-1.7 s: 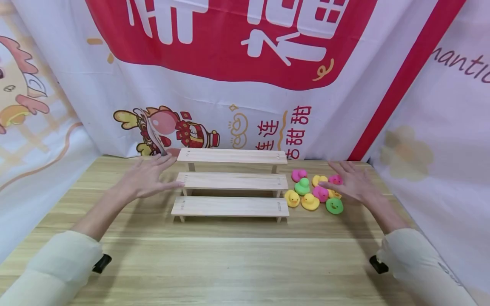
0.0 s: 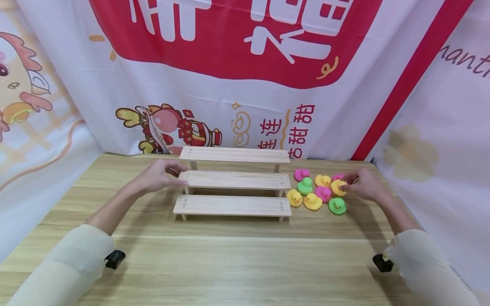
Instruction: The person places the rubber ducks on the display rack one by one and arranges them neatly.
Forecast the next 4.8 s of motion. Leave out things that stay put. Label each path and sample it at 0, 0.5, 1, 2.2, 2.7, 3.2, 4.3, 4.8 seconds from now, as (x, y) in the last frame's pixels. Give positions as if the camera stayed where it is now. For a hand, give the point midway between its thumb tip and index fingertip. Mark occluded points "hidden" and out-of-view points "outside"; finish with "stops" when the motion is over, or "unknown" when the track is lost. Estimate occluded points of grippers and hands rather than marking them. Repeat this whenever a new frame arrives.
yellow rubber duck: (338, 188) (333, 179) (324, 169) (300, 153) (283, 150) (268, 152) (242, 153) (228, 152)
right hand: (335, 186) (330, 176) (321, 167) (297, 151) (280, 150) (265, 150) (237, 151) (223, 150)

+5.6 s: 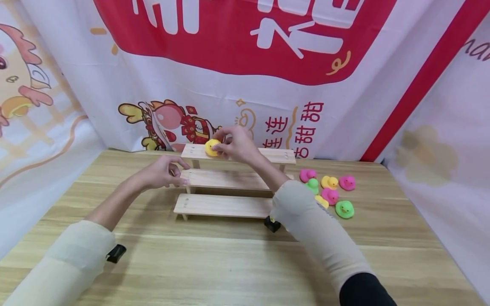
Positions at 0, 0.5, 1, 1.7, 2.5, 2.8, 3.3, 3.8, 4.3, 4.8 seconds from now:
right hand: (208, 145) (200, 143) (199, 143) (200, 143) (220, 142) (233, 143) (257, 146) (283, 148) (301, 158) (309, 174)

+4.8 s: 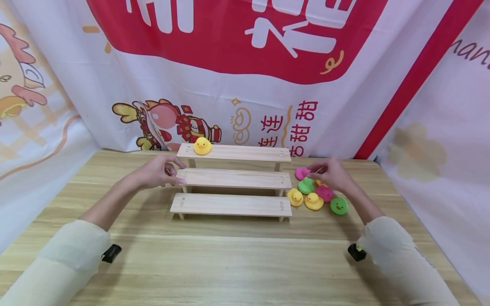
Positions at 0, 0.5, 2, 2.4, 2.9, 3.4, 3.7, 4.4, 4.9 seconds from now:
green rubber duck: (305, 186) (306, 185) (306, 185) (305, 182) (304, 176) (303, 171) (303, 167) (307, 159) (307, 155)
right hand: (304, 172) (304, 179) (305, 182) (304, 180) (303, 176) (302, 169) (301, 165) (304, 159) (305, 153)

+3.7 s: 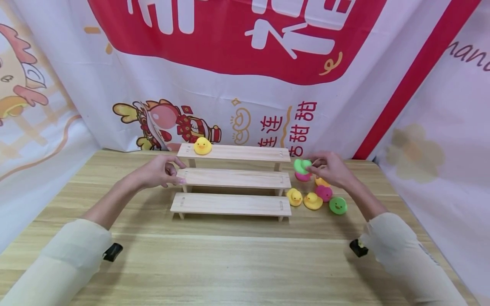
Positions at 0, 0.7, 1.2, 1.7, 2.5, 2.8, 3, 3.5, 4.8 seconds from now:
green rubber duck: (302, 167) (306, 159) (307, 155) (301, 149) (288, 152) (281, 153) (278, 153) (266, 154) (242, 150)
right hand: (300, 165) (303, 159) (305, 153) (299, 148) (287, 150) (280, 151) (276, 151) (264, 152) (238, 148)

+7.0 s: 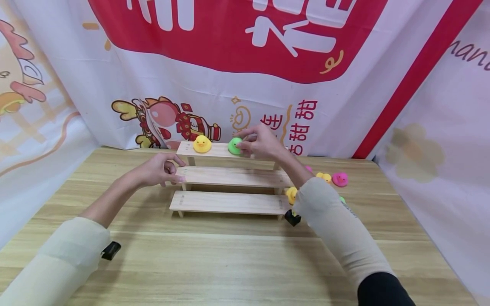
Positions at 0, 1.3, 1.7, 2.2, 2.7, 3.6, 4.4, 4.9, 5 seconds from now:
yellow rubber duck: (292, 196) (292, 196) (292, 196) (292, 196) (294, 196) (294, 196) (294, 192) (299, 187) (299, 186)
right hand: (231, 142) (277, 151) (291, 158) (294, 180) (292, 190) (290, 194) (291, 189) (295, 184) (296, 184)

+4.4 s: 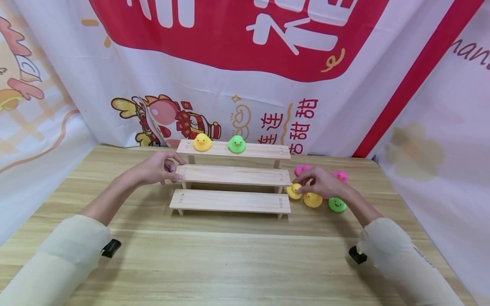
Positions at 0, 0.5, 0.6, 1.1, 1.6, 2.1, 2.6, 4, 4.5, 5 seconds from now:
yellow rubber duck: (294, 191) (299, 186) (299, 185) (299, 182) (300, 179) (302, 172) (308, 158) (272, 146) (267, 146) (265, 147)
right hand: (291, 188) (295, 183) (296, 183) (295, 180) (297, 176) (300, 169) (304, 155) (270, 142) (264, 142) (261, 142)

